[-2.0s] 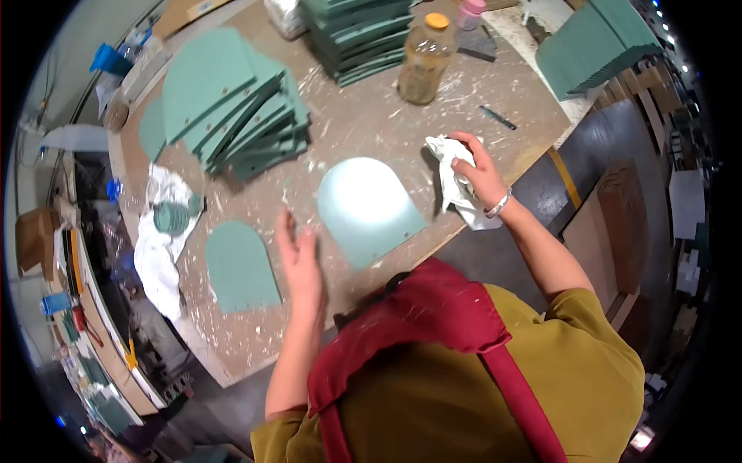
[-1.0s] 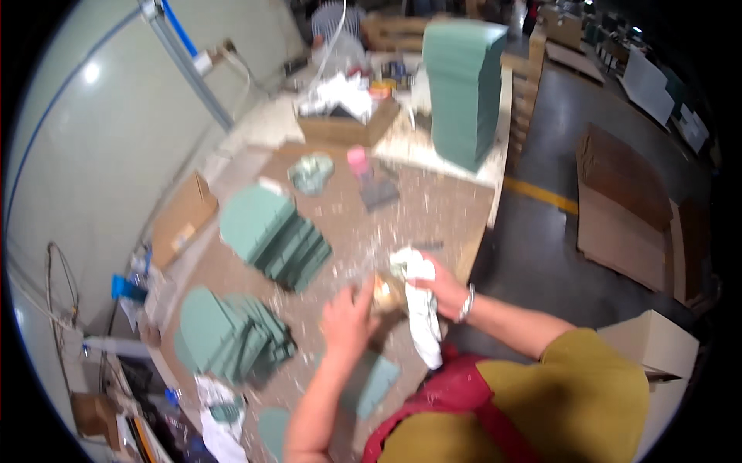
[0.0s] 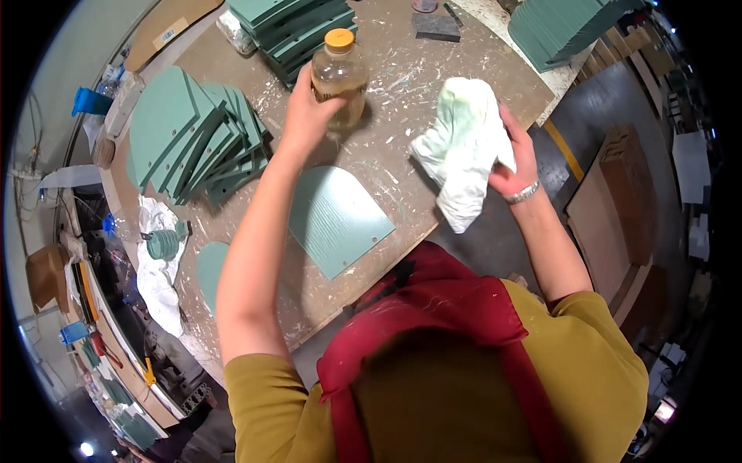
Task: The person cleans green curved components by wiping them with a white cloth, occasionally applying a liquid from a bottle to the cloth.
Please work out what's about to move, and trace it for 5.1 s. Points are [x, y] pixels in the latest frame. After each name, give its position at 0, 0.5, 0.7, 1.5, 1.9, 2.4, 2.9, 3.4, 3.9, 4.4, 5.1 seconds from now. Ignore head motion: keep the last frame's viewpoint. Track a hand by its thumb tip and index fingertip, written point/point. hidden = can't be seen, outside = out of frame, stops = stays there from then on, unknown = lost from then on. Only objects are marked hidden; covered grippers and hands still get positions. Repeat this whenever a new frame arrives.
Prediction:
white wiping cloth: [464, 148] [385, 210] [390, 225] [372, 251] [394, 250] [363, 255] [332, 266] [349, 278] [342, 274] [365, 209] [372, 173]
left hand: [349, 98]/[327, 63] [321, 169]/[315, 143] [326, 169]/[323, 145] [325, 165]/[324, 146] [328, 168]/[329, 147] [334, 171]/[347, 148] [336, 169]/[347, 144] [337, 169]/[349, 144] [335, 167]/[345, 144] [398, 254]/[401, 226] [396, 254]/[398, 221]
right hand: [494, 112]/[463, 103] [358, 205]/[347, 195] [369, 216]/[362, 210] [365, 209]/[357, 205] [414, 225]/[405, 216] [334, 228]/[331, 223] [324, 230]/[320, 225] [355, 251]/[349, 247] [363, 239]/[357, 234] [367, 218]/[359, 212] [348, 152]/[344, 145]

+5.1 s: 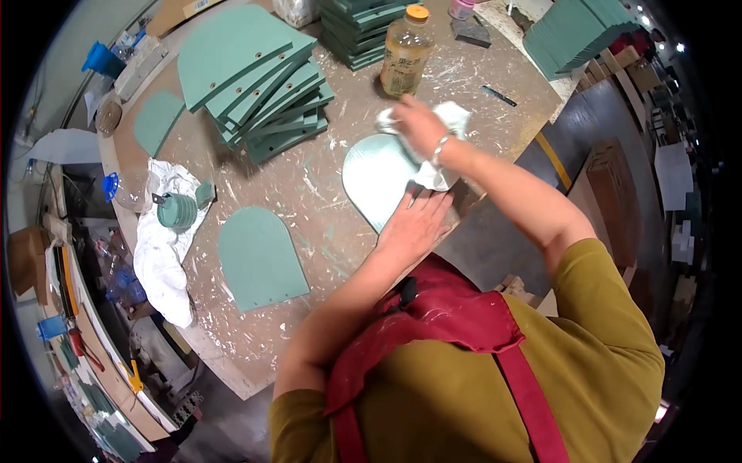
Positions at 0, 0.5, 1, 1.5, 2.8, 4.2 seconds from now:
white wiping cloth: [438, 141] [467, 186] [400, 176] [484, 112] [474, 119] [474, 119]
green arched panel: [385, 183] [385, 183] [373, 175] [378, 172] [255, 322] [355, 276]
small green sanding pad: [205, 193] [205, 193] hidden hidden [201, 200] [394, 191]
left hand: [445, 227]/[446, 195] [378, 228]/[345, 199] [388, 234]/[371, 211] [371, 220]/[343, 203] [224, 323]/[225, 312] [318, 248]/[315, 231]
right hand: [399, 129]/[396, 122] [442, 186]/[439, 177] [360, 216]/[351, 209] [430, 105]/[429, 85] [219, 198]/[214, 182] [412, 198]/[376, 187]

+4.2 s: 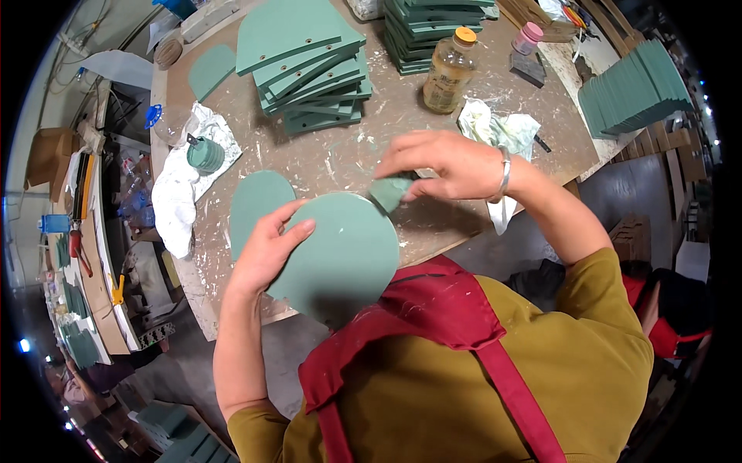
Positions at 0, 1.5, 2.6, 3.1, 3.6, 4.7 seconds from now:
green arched panel: [339, 257] [351, 246] [323, 241] [313, 222] [328, 204] [325, 206]
small green sanding pad: [391, 191] [386, 162] [374, 164] [399, 138] [398, 155] [391, 177]
left hand: [314, 222]/[319, 207] [343, 210]/[344, 198] [281, 221]/[283, 207] [263, 220]/[266, 204] [272, 210]/[293, 193] [265, 216]/[288, 196]
right hand: [411, 204]/[380, 184] [404, 164]/[377, 157] [392, 175]/[371, 148] [413, 146]/[396, 123] [419, 155]/[398, 145] [409, 186]/[390, 159]

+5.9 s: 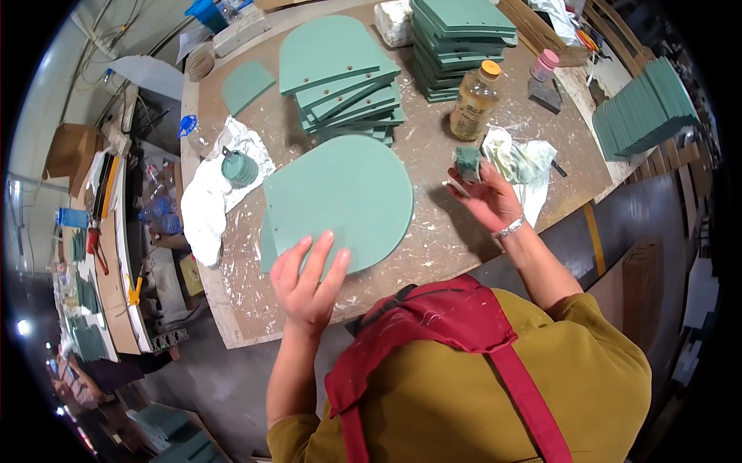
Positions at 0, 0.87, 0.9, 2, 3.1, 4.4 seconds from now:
green arched panel: [339, 205] [331, 233] [329, 233] [294, 244] stops
small green sanding pad: [467, 163] [453, 170] [451, 169] [298, 197] [390, 69] [382, 40]
left hand: [333, 264]/[343, 252] [334, 280]/[341, 271] [330, 281]/[337, 271] [262, 252]/[268, 246] [235, 152]/[230, 136] [304, 39]/[298, 37]
right hand: [485, 169]/[465, 155] [469, 173]/[454, 159] [466, 173]/[452, 160] [304, 195]/[302, 196] [393, 90]/[385, 72] [389, 43]/[385, 36]

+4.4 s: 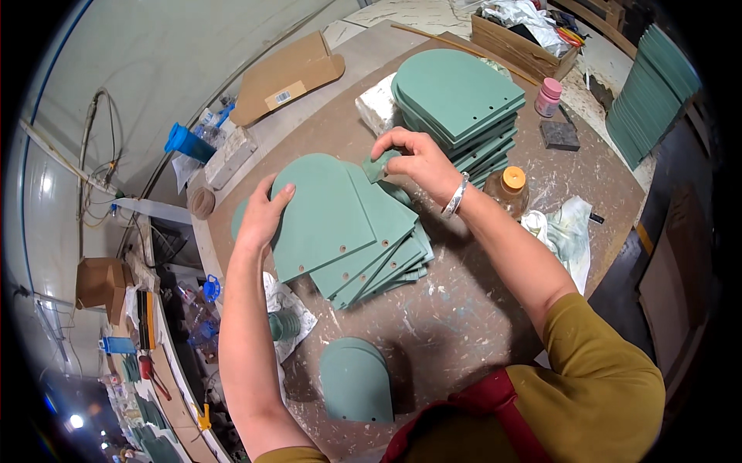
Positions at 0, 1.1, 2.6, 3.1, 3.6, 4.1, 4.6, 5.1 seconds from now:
plastic bottle with orange cap: [508, 194] [508, 194] [508, 194] [508, 194] [508, 194] [508, 194] [534, 196] [520, 84]
small green sanding pad: [379, 167] [396, 175] [377, 171] [421, 309] [323, 333] [315, 322] stops
green arched panel: [321, 214] [321, 213] [333, 201] [324, 203] stops
left hand: [292, 185]/[285, 176] [293, 185]/[286, 178] [305, 175]/[291, 167] [286, 198]/[265, 182] [276, 437]/[278, 429] [300, 412]/[301, 404] [358, 386]/[358, 376] [348, 424]/[346, 415]
right hand: [388, 169]/[379, 159] [397, 175]/[394, 166] [391, 175]/[377, 161] [435, 315]/[413, 286] [331, 336]/[322, 322] [432, 315]/[418, 303] [541, 156]/[538, 148] [509, 48]/[505, 43]

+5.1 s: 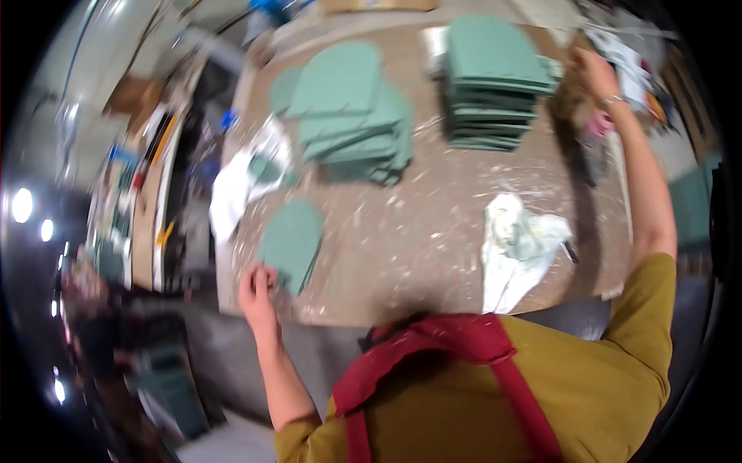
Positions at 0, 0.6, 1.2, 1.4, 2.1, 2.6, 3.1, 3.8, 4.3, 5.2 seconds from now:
white wiping cloth: [518, 247] [514, 250] [450, 169] [389, 75] [394, 103] [418, 148] [419, 258] [327, 215] [331, 222] [359, 253]
plastic bottle with orange cap: [572, 95] [561, 75] [561, 75] [561, 75] [561, 75] [561, 75] [561, 75] hidden hidden hidden
left hand: [261, 270]/[265, 264] [271, 227]/[263, 220] [315, 76]/[314, 54] [350, 76]/[352, 57] [353, 75]/[356, 57] [353, 74]/[355, 56] [258, 201]/[259, 192] [295, 239]/[280, 222] [294, 237]/[281, 219] [300, 224]/[289, 209]
right hand: [581, 63]/[579, 57] [502, 248]/[507, 216] [473, 153]/[470, 122] [401, 54]/[394, 31] [412, 95]/[390, 74] [437, 145]/[419, 130] [444, 235]/[432, 214] [324, 230]/[304, 219] [328, 231]/[311, 216] [362, 223]/[353, 203]

